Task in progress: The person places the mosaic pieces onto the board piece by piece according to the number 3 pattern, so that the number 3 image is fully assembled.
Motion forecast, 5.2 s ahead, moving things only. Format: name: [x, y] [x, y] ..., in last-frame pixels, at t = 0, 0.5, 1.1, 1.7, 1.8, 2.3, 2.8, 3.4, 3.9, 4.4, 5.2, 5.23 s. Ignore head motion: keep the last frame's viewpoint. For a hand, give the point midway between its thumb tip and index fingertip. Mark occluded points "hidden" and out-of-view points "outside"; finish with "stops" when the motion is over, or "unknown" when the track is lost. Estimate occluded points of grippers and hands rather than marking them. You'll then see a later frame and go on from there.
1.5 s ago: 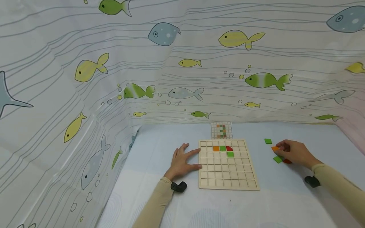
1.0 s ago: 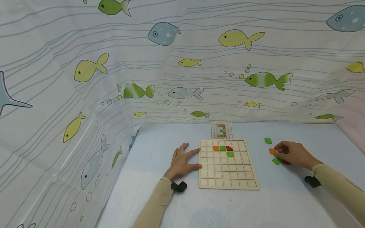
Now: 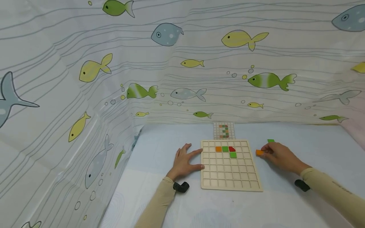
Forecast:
orange square tile: [259, 153] [248, 156] [239, 159] [235, 160] stops
right hand: [260, 154] [248, 158] [238, 160] [234, 161] [234, 161] [234, 163] [233, 164] [233, 164] [241, 160] [270, 159] [277, 165] [277, 165]

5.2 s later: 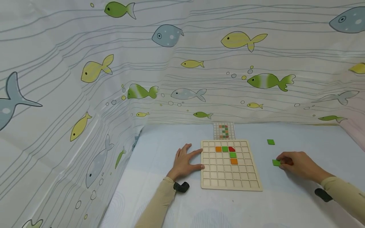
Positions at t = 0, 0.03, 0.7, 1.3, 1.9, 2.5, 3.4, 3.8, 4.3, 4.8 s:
green square tile: [276, 163] [276, 163] [275, 162] [263, 159] [247, 156] [234, 156] [226, 160] stops
right hand: [276, 165] [276, 165] [275, 164] [264, 161] [248, 157] [234, 158] [226, 161] stops

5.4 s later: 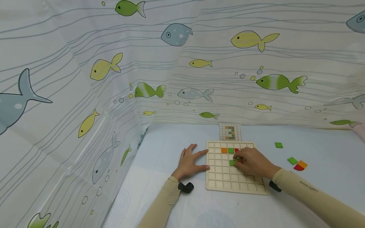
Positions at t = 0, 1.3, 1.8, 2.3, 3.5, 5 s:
green square tile: [293, 161] [293, 161] [291, 161] [286, 162] [264, 161] [242, 169]
red quarter-circle tile: [298, 168] [298, 168] [295, 169] [291, 172] hidden [290, 176]
orange square tile: [302, 165] [302, 165] [301, 164] [295, 165] hidden [283, 168]
right hand: [232, 163] [296, 165] [291, 165] [287, 165] [264, 164] [240, 171]

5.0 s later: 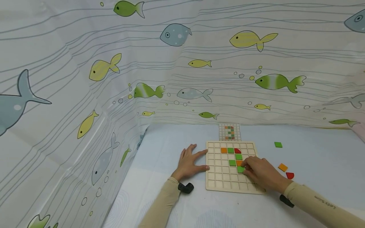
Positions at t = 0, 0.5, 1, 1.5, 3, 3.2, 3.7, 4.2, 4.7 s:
red quarter-circle tile: [290, 175] [290, 175] [290, 175] [290, 175] [288, 175] [288, 175] [283, 177] [278, 178] [278, 176]
right hand: [240, 171] [241, 172] [240, 173] [240, 174] [280, 177] [284, 176] [280, 181] stops

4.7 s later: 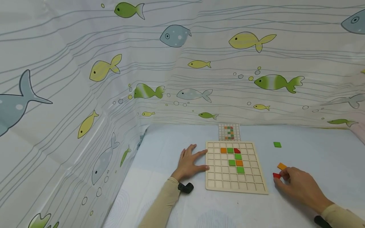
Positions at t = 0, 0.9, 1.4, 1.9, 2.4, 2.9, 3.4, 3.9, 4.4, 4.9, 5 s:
red quarter-circle tile: [277, 175] [252, 175] [244, 175] [242, 177] stops
right hand: [277, 180] [250, 180] [243, 180] [241, 181] [241, 180] [240, 179] [247, 174] [273, 162] [285, 154] [282, 149] [281, 149]

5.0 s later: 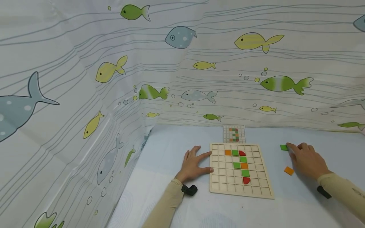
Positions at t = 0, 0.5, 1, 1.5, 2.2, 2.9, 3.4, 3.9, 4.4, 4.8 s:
green square tile: [284, 148] [283, 152] [282, 159] [271, 163] [250, 169] [240, 177] [238, 179] stops
right hand: [288, 152] [285, 156] [285, 163] [273, 165] [250, 173] [240, 179] [238, 182] [238, 183] [235, 183] [235, 183]

